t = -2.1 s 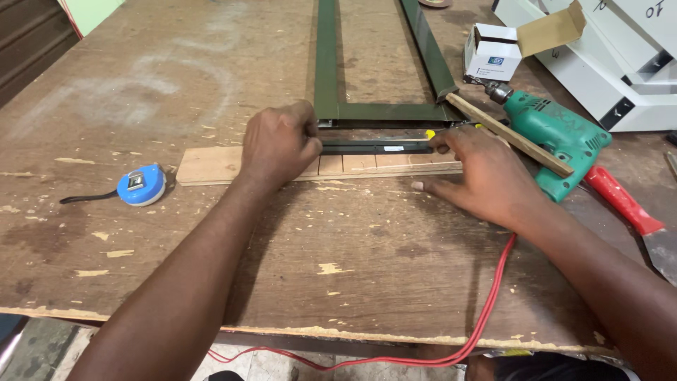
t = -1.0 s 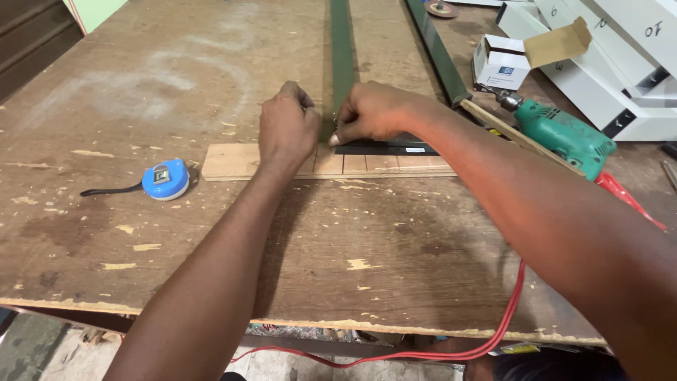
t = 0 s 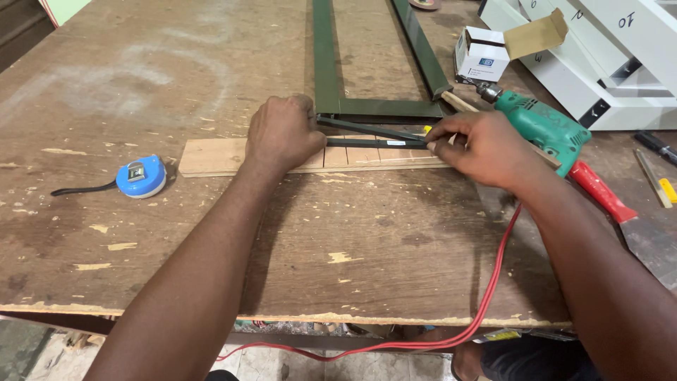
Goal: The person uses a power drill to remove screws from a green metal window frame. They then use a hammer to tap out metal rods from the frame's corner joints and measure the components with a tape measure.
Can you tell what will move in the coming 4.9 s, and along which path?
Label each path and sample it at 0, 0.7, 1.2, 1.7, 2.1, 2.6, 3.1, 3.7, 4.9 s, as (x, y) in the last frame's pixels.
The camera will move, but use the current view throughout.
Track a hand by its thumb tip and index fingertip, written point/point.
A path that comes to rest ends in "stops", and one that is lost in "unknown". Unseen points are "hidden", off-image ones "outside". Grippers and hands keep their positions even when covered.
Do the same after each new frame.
green metal window frame: (370, 53) (370, 53) (370, 53) (370, 53) (370, 53) (370, 53) (361, 23) outside (267, 42)
left hand: (308, 134)/(308, 128) (314, 131)/(304, 123) (311, 126)/(306, 123) (313, 126)/(307, 124) (309, 128)/(313, 124) (317, 129)/(311, 125) (331, 128)/(315, 129) (332, 133)/(324, 133) (322, 132)/(316, 131)
right hand: (438, 149)/(434, 137) (408, 177)/(435, 157) (401, 148)/(417, 141) (381, 138)/(402, 129) (385, 138)/(404, 134) (413, 107)/(440, 92) (391, 113)/(398, 92) (281, 73)/(300, 52) (385, 130)/(403, 121)

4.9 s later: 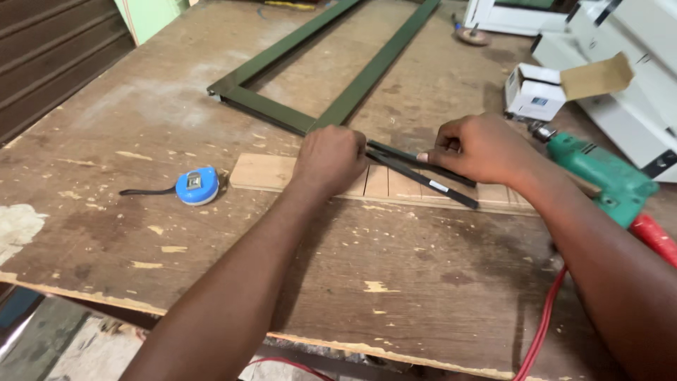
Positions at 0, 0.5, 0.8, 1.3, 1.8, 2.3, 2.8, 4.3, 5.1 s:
black metal rod with white label: (421, 179) (421, 179) (421, 179) (422, 181) (424, 178) (435, 190) stops
plain black metal rod: (422, 164) (419, 147) (429, 155) (429, 155) (429, 155) (429, 155) (442, 151) (451, 162) (451, 162)
wooden-handled hammer: (566, 175) (566, 175) (566, 175) (566, 175) (566, 175) (566, 175) (566, 175) (547, 157) (543, 152)
left hand: (363, 157)/(357, 155) (351, 152)/(349, 155) (351, 153)/(350, 154) (347, 154)/(345, 156) (342, 153)/(342, 155) (343, 152)/(347, 154) (343, 153)/(346, 154) (390, 199)/(391, 142) (378, 176)/(390, 148)
right hand: (426, 160)/(445, 153) (425, 159)/(449, 162) (452, 183)/(477, 181) (454, 210)/(475, 208) (423, 218)/(443, 231) (461, 176)/(475, 179) (445, 178)/(464, 187) (505, 156)/(512, 142) (530, 151)/(523, 140)

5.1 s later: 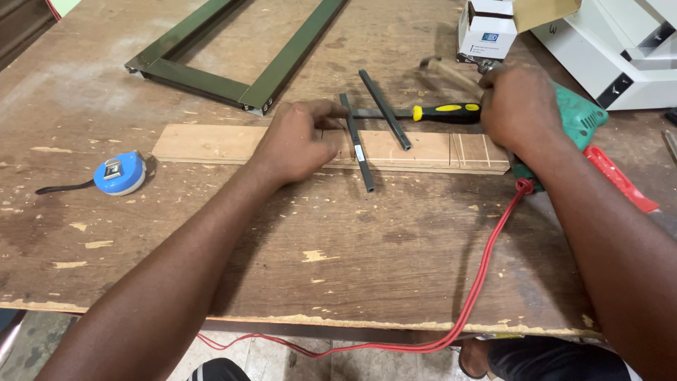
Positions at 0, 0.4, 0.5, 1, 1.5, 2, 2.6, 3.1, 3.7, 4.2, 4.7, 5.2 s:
blue tape measure: (120, 174) (120, 174) (120, 174) (120, 174) (120, 174) (130, 166) (354, 144) (346, 126) (286, 141) (293, 134) (298, 136) (289, 138)
wooden-handled hammer: (476, 89) (468, 94) (468, 104) stops
left hand: (328, 140)/(340, 109) (333, 140)/(348, 92) (335, 141)/(350, 95) (309, 139)/(320, 99) (320, 117)/(321, 78) (159, 165)/(154, 150) (342, 145)/(365, 91) (345, 122)/(368, 107) (294, 140)/(312, 134) (301, 133)/(323, 129) (308, 137)/(329, 130) (297, 136)/(319, 130)
right hand: (489, 95)/(483, 84) (466, 101)/(463, 84) (448, 110)/(445, 91) (488, 67)/(490, 55) (480, 64)/(493, 63) (453, 71)/(463, 66) (380, 129)/(370, 124) (391, 125)/(389, 118) (392, 128)/(396, 126) (397, 120)/(394, 109) (398, 116)/(393, 111) (392, 122)/(389, 117)

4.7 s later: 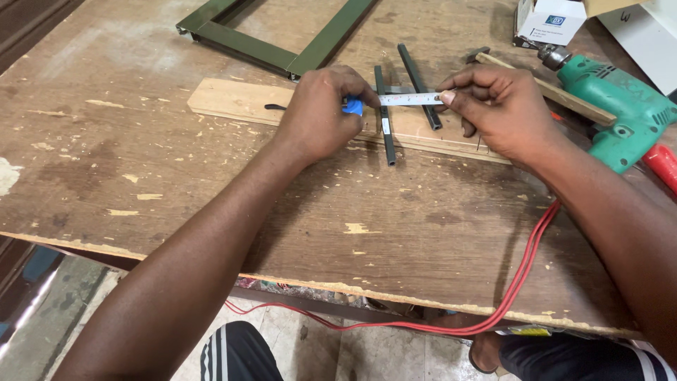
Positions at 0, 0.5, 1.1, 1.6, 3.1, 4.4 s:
right hand: (445, 99)/(439, 93) (437, 105)/(433, 99) (436, 105)/(434, 100) (437, 106)/(435, 101) (438, 110)/(434, 107) (441, 95)/(433, 77)

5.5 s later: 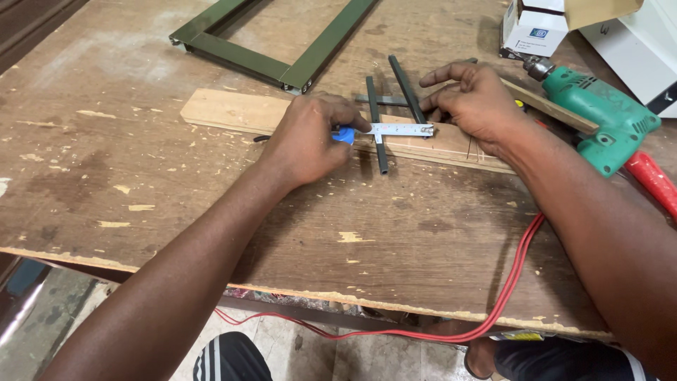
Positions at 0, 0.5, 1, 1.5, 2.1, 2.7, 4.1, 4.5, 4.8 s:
blue tape measure: (342, 135) (339, 135) (340, 128) (343, 96) (335, 99) (333, 99) (333, 104) stops
left hand: (340, 135)/(365, 126) (338, 136)/(361, 129) (337, 128)/(360, 118) (344, 101)/(360, 91) (333, 103)/(354, 92) (332, 105)/(353, 94) (335, 109)/(352, 94) (339, 110)/(357, 97) (339, 111)/(356, 98)
right hand: (434, 103)/(424, 86) (425, 103)/(415, 85) (429, 103)/(417, 87) (437, 99)/(428, 83) (416, 109)/(424, 105) (414, 112)/(423, 93) (398, 59)/(403, 64) (404, 71)/(406, 61) (410, 69)/(414, 62)

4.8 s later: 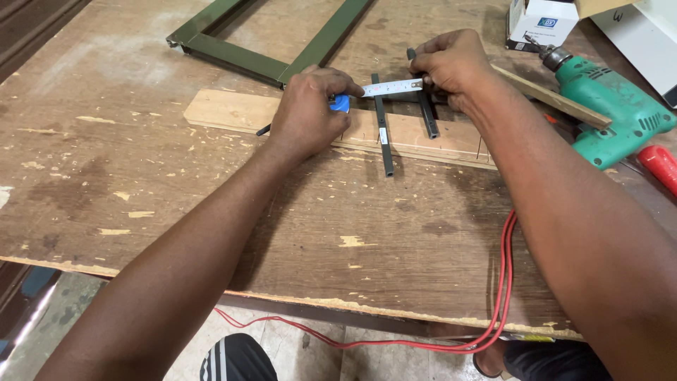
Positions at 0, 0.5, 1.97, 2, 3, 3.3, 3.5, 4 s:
left hand: (340, 110)/(358, 96) (341, 103)/(361, 92) (348, 98)/(365, 88) (348, 98)/(365, 88) (346, 106)/(366, 92) stops

